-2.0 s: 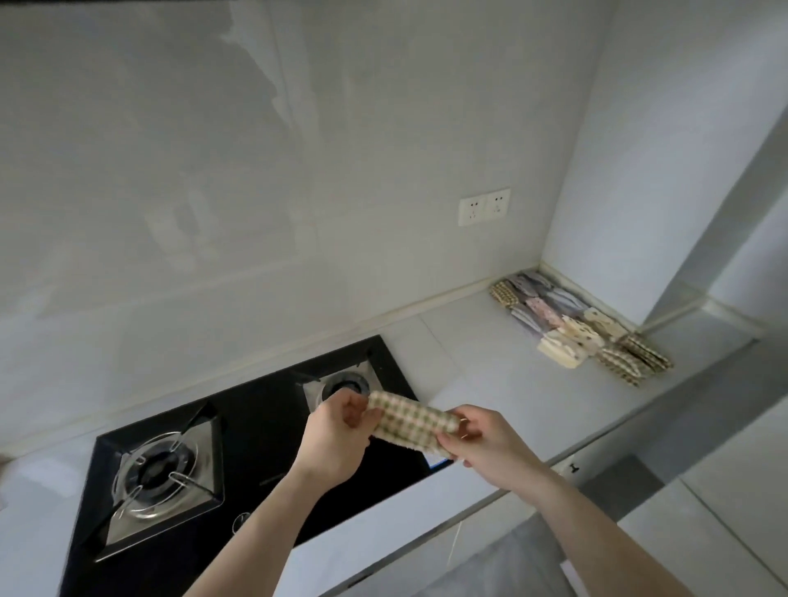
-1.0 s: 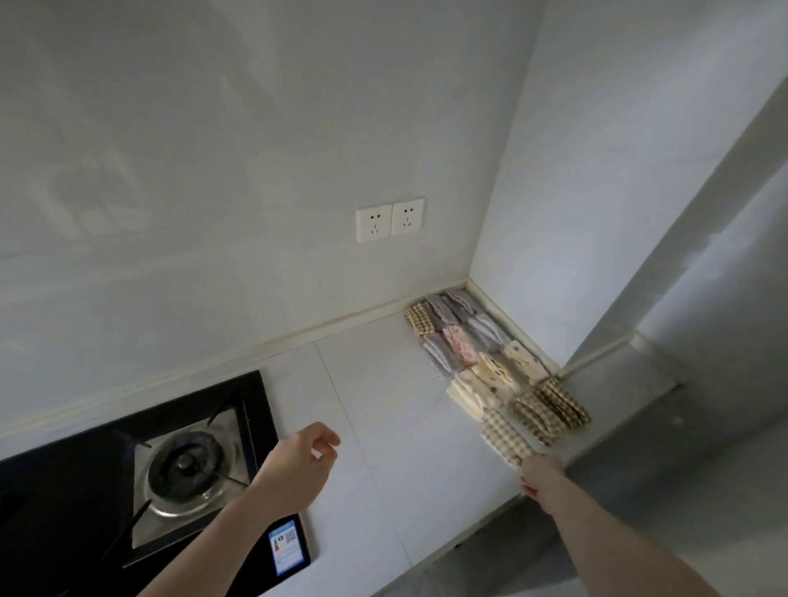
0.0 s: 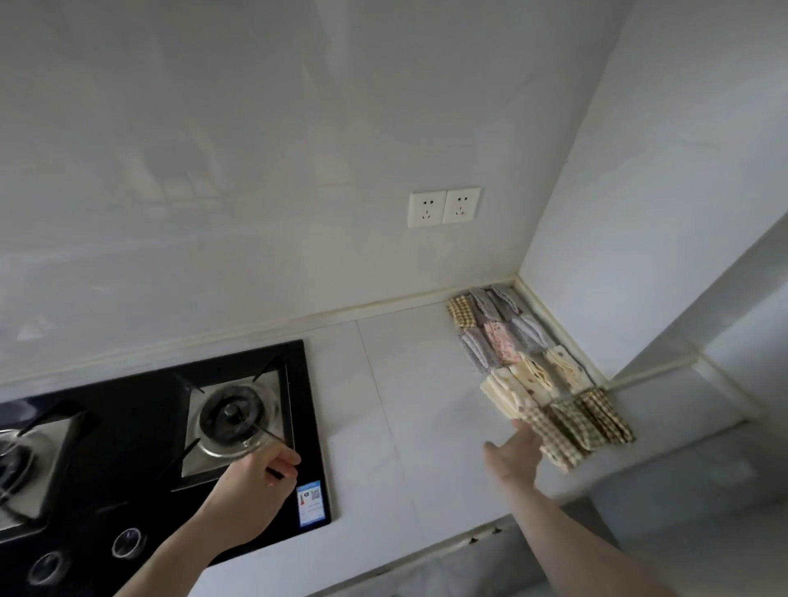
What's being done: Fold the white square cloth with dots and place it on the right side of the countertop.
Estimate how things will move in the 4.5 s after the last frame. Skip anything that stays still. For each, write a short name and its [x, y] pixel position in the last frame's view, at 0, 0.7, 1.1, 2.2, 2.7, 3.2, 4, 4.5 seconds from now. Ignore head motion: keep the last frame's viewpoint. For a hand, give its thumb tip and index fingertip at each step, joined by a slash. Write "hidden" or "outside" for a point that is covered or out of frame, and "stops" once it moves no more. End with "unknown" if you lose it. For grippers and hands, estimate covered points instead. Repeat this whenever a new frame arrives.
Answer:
left hand: [288, 483]/[299, 470] outside outside outside outside outside outside outside
right hand: [488, 449]/[515, 428] outside outside outside outside outside outside outside

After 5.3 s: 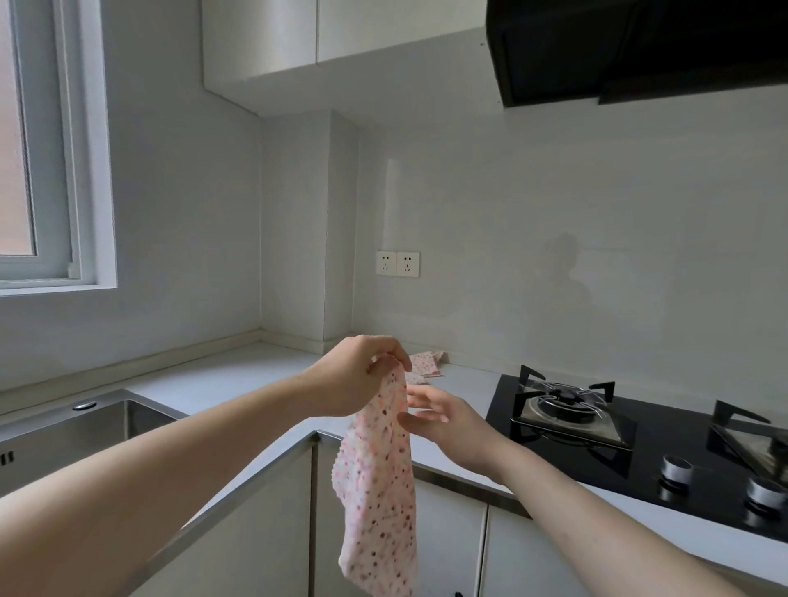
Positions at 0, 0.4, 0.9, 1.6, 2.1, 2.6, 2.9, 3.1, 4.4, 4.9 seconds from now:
pink dotted cloth: [378, 480] [386, 475] [412, 450] [404, 464] [426, 444] [435, 358] [436, 418] [440, 450] [443, 446] [447, 448]
left hand: [384, 352]/[402, 367] [389, 350]/[418, 355] [383, 348]/[416, 344] [371, 349]/[390, 352] [362, 363]/[355, 373] [378, 316]/[379, 322] [381, 401]/[372, 412] [388, 441]/[377, 449] [392, 416]/[384, 411] [391, 422]/[382, 409]
right hand: [396, 408]/[397, 381] [404, 426]/[400, 425] [422, 417]/[426, 397] [464, 462]/[457, 457] [483, 408]/[486, 416] [491, 338]/[483, 336] [494, 418]/[490, 425] [503, 459]/[507, 473] [491, 421]/[512, 402] [487, 427]/[500, 427]

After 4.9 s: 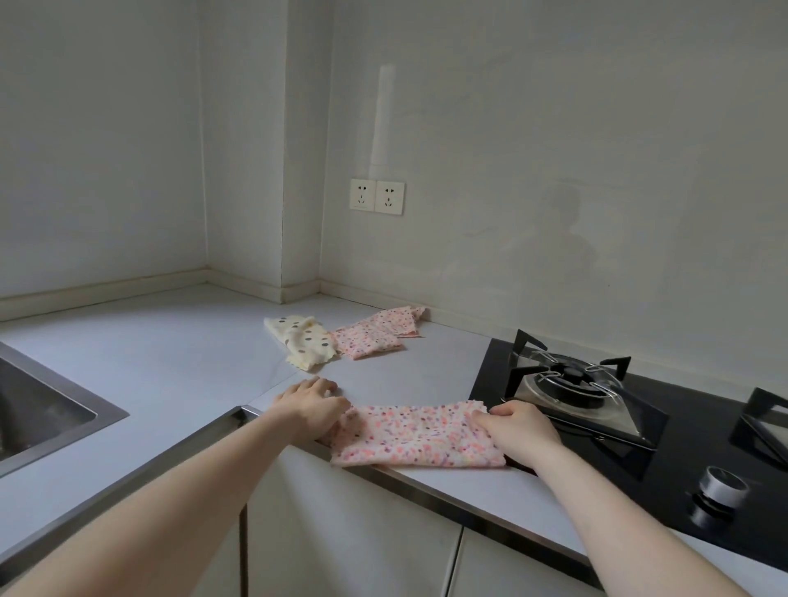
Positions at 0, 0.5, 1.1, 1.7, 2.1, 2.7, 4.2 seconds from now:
pink dotted cloth: [416, 436] [415, 435] [392, 432] [373, 437] [381, 433] [387, 418] [375, 431]
left hand: [344, 400]/[336, 380] [343, 409]/[334, 383] [335, 403]/[337, 394] [329, 417]/[334, 395] [350, 424]/[344, 399] [356, 422]/[348, 406] [367, 414]/[350, 390]
right hand: [471, 414]/[488, 411] [477, 427]/[487, 434] [416, 381]/[416, 385] [365, 403]/[364, 399] [400, 403]/[417, 399] [411, 394]/[418, 401] [389, 425]/[387, 410]

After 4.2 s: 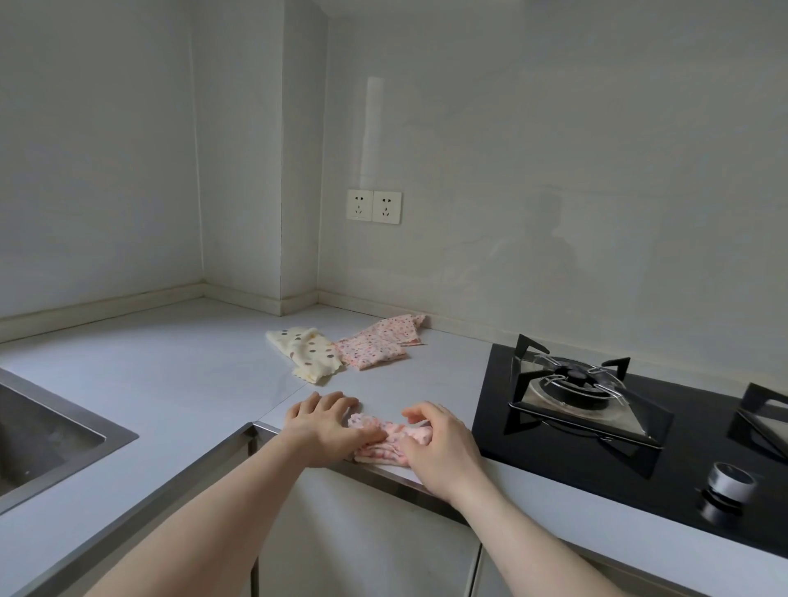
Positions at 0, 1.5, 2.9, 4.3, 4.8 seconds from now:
pink dotted cloth: [390, 442] [409, 400] outside hidden hidden
left hand: [383, 424]/[361, 401] [373, 296]/[352, 332] outside outside outside
right hand: [405, 435]/[401, 420] [443, 358]/[440, 330] outside unknown

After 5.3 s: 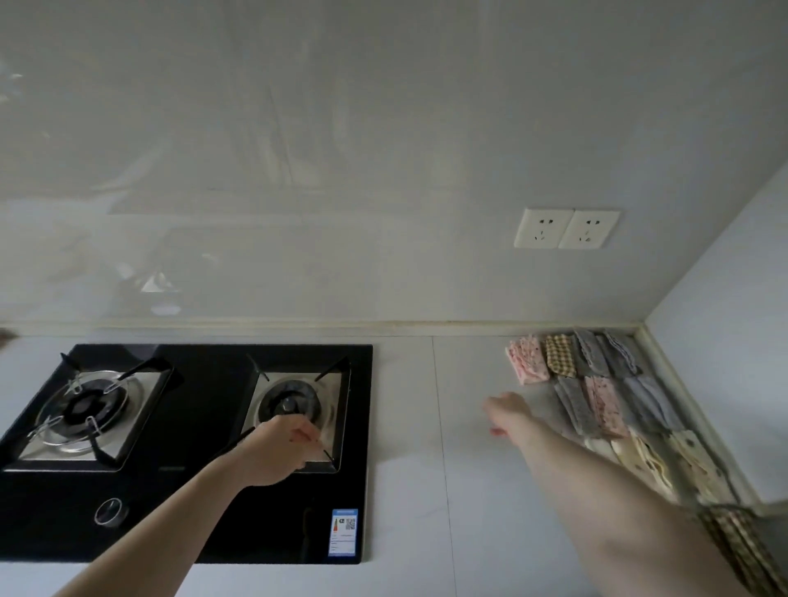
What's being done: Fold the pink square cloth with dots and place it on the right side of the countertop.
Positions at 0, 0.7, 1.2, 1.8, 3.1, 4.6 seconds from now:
left hand: [314, 444]/[318, 443] outside outside outside outside outside
right hand: [492, 402]/[498, 405] [52, 559]/[55, 511] outside outside outside outside

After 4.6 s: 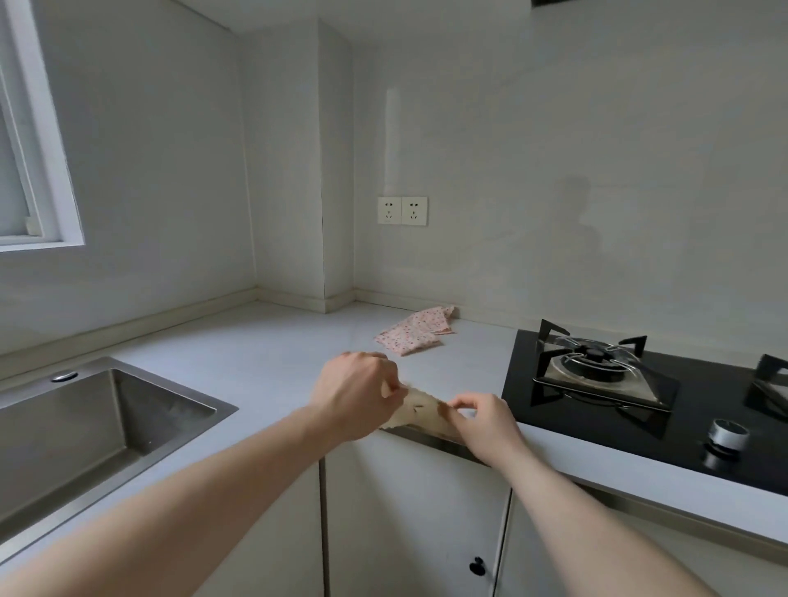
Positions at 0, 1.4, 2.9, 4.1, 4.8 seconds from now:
white polka-dot cloth: [421, 414] [452, 404] [473, 407] [440, 401] [448, 402]
left hand: [407, 380]/[396, 384] [393, 323]/[404, 333] [462, 403]/[464, 391] [401, 378]/[411, 380] [428, 387]/[410, 374]
right hand: [440, 404]/[447, 420] [503, 325]/[498, 330] [496, 393]/[525, 379] [436, 354]/[444, 361] [456, 373]/[476, 366]

